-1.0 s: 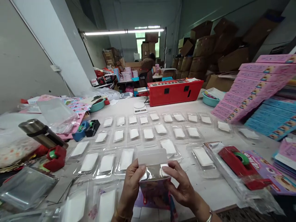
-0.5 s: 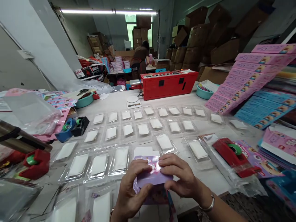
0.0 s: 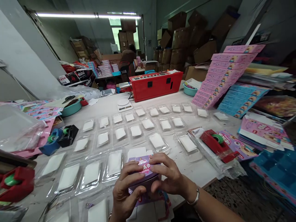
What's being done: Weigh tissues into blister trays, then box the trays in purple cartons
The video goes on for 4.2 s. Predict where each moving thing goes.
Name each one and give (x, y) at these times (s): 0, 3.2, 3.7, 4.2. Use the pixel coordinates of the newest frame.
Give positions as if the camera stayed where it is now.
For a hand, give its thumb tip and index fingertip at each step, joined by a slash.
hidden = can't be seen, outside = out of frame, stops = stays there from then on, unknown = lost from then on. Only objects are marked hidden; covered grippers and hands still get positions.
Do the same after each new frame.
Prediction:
purple carton: (144, 174) hidden (149, 178) (145, 169)
right hand: (153, 190)/(149, 171) (228, 155)/(229, 144) (189, 170)/(192, 143) (152, 174)/(165, 148)

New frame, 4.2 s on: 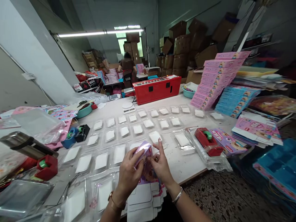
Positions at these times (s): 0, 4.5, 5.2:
purple carton: (142, 155) (230, 140) (230, 140)
purple carton: (149, 175) (141, 171) (142, 173)
left hand: (141, 160)/(145, 152) (134, 172)/(126, 162) (143, 178)/(140, 183)
right hand: (148, 160)/(160, 141) (147, 173)/(144, 168) (143, 182)/(145, 178)

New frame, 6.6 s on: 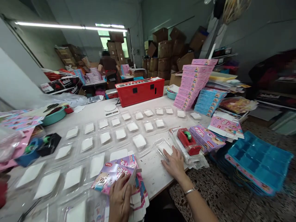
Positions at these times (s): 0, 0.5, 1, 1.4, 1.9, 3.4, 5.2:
purple carton: (114, 178) (118, 175) (123, 179) (124, 180) (119, 182) (120, 179) hidden
clear blister tray with tissues: (164, 149) (160, 187) (149, 186) (148, 188) (115, 186) hidden hidden
left hand: (127, 185)/(132, 175) (125, 179)/(131, 172) (138, 189)/(141, 176) (141, 189)/(143, 176) (98, 172)/(108, 167) (118, 190)/(122, 175) unknown
right hand: (164, 160)/(163, 150) (172, 199)/(160, 190) (156, 203)/(144, 189) (148, 219)/(152, 170) (135, 182)/(133, 159) (129, 184)/(122, 181) (197, 149)/(198, 155)

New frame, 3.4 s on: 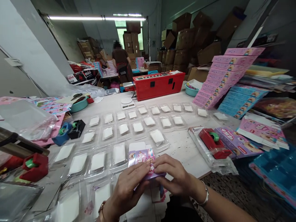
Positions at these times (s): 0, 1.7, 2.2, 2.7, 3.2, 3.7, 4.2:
purple carton: (149, 171) hidden hidden (161, 170) (149, 170) (146, 167) (147, 172)
right hand: (158, 178)/(153, 174) (227, 154)/(226, 160) (226, 145)/(223, 138) (231, 161)/(235, 147) (154, 173)/(163, 145) (159, 160)/(171, 138) (161, 163)/(155, 157)

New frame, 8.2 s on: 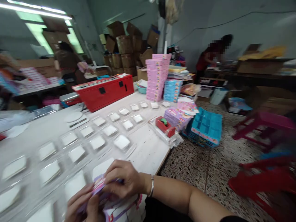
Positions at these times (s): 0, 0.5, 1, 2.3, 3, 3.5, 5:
purple carton: (103, 188) (110, 184) (106, 188) (113, 199) (111, 180) (110, 206) (95, 212)
clear blister tray with tissues: (122, 142) (122, 142) (122, 142) (122, 142) (122, 142) (122, 142) (139, 197)
left hand: (95, 194)/(90, 199) (107, 193)/(104, 195) (100, 194)/(99, 199) (128, 187)/(115, 168) (118, 191)/(93, 177) (135, 203)/(128, 184) outside/(101, 211)
right hand: (102, 194)/(105, 185) (110, 197)/(111, 188) (114, 200)/(108, 183) (125, 166)/(131, 175) (124, 181)/(117, 168) (127, 153)/(126, 145) (159, 195)/(142, 198)

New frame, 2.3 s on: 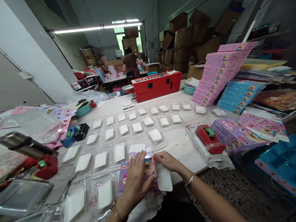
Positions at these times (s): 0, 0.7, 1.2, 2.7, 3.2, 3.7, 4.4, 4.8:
purple carton: (139, 175) (141, 161) (135, 179) (126, 175) (133, 176) (135, 176) (135, 174) (136, 169)
clear blister tray with tissues: (155, 136) (155, 136) (155, 136) (158, 188) (156, 186) (155, 192) (142, 173) (135, 161)
left hand: (151, 174)/(146, 153) (144, 171)/(132, 151) (153, 191)/(151, 172) (124, 180)/(129, 177) (145, 186)/(151, 179) (145, 184)/(152, 177) (135, 184)/(143, 176) (116, 150)/(128, 152)
right hand: (153, 156)/(156, 166) (151, 167)/(147, 154) (157, 147)/(158, 139) (179, 202)/(161, 192) (173, 205)/(155, 188) (162, 212)/(146, 186) (145, 198)/(155, 159) (142, 167)/(143, 148)

